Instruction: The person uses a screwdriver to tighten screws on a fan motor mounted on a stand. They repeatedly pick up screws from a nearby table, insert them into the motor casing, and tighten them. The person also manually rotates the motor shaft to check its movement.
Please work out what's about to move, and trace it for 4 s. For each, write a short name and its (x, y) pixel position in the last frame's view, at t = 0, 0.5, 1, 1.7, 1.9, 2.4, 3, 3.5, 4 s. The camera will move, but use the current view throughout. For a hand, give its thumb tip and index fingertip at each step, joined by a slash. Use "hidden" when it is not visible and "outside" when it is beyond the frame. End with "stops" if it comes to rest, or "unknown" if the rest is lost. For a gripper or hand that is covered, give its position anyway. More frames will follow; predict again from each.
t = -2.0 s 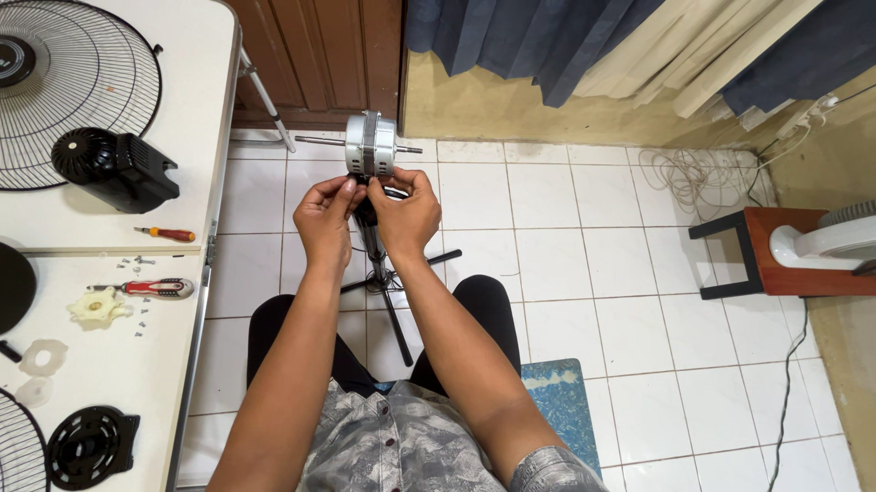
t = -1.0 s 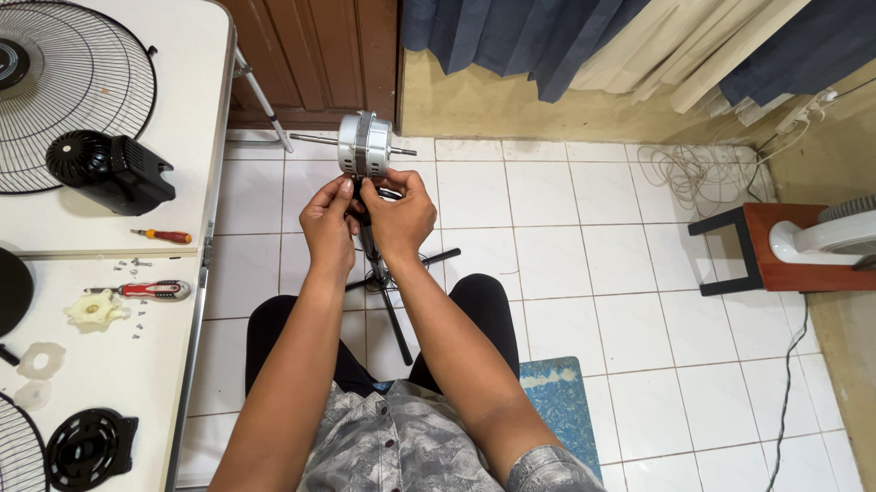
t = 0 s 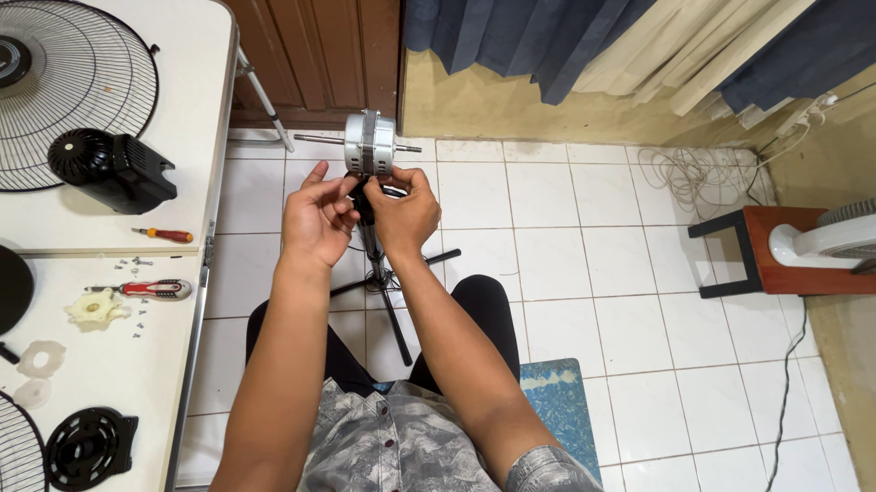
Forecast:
left hand: (334, 181)/(326, 162) (357, 180)/(348, 174) (358, 181)/(362, 181) (360, 181)/(362, 183) (359, 182)/(360, 182) (349, 175)/(352, 178) (349, 173)/(351, 177) (340, 179)/(348, 177) (327, 170)/(344, 179)

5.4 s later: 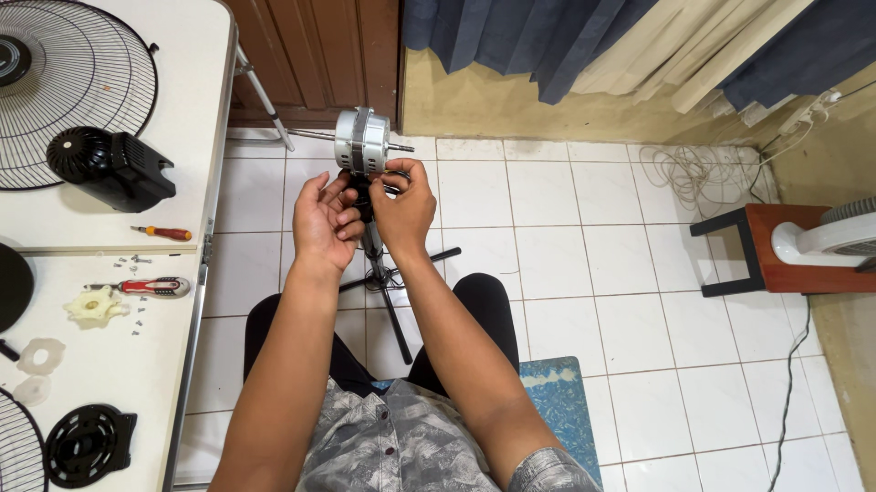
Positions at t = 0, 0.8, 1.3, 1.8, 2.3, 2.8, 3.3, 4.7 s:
left hand: (323, 174)/(349, 175) (321, 169)/(350, 171) (319, 164)/(348, 172) (320, 174)/(350, 178) (324, 174)/(350, 176) (326, 174)/(348, 176) (340, 161)/(315, 141) (339, 161)/(325, 130)
right hand: (377, 180)/(388, 170) (378, 179)/(388, 169) (380, 180)/(389, 169) (378, 181)/(387, 168) (379, 179)/(387, 167) (381, 180)/(387, 169) (377, 187)/(393, 166) (392, 186)/(407, 157)

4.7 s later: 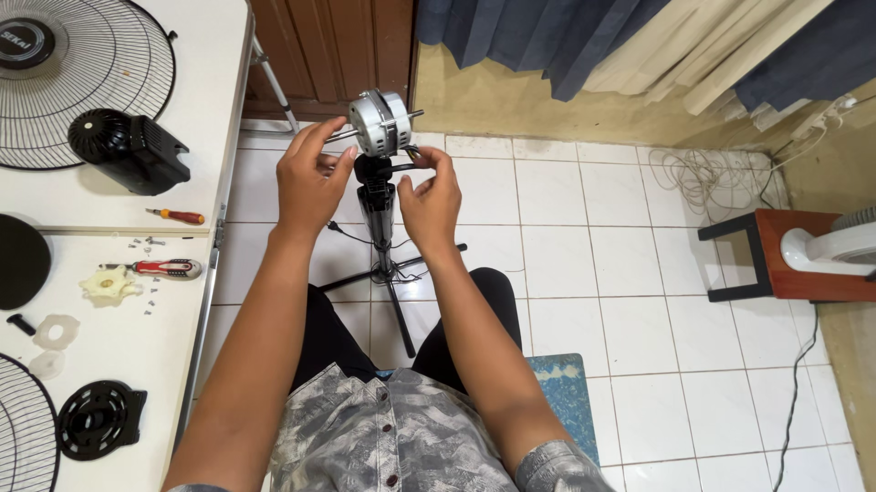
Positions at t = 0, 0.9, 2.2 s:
silver fan motor: (381, 122) (291, 136) (291, 136)
red and silver screwdriver: (155, 267) (155, 267) (231, 267)
left hand: (354, 151)/(342, 120) (181, 295)/(167, 284) (165, 261)/(177, 258)
right hand: (404, 179)/(420, 151) (204, 278)/(198, 254) (247, 278)/(245, 256)

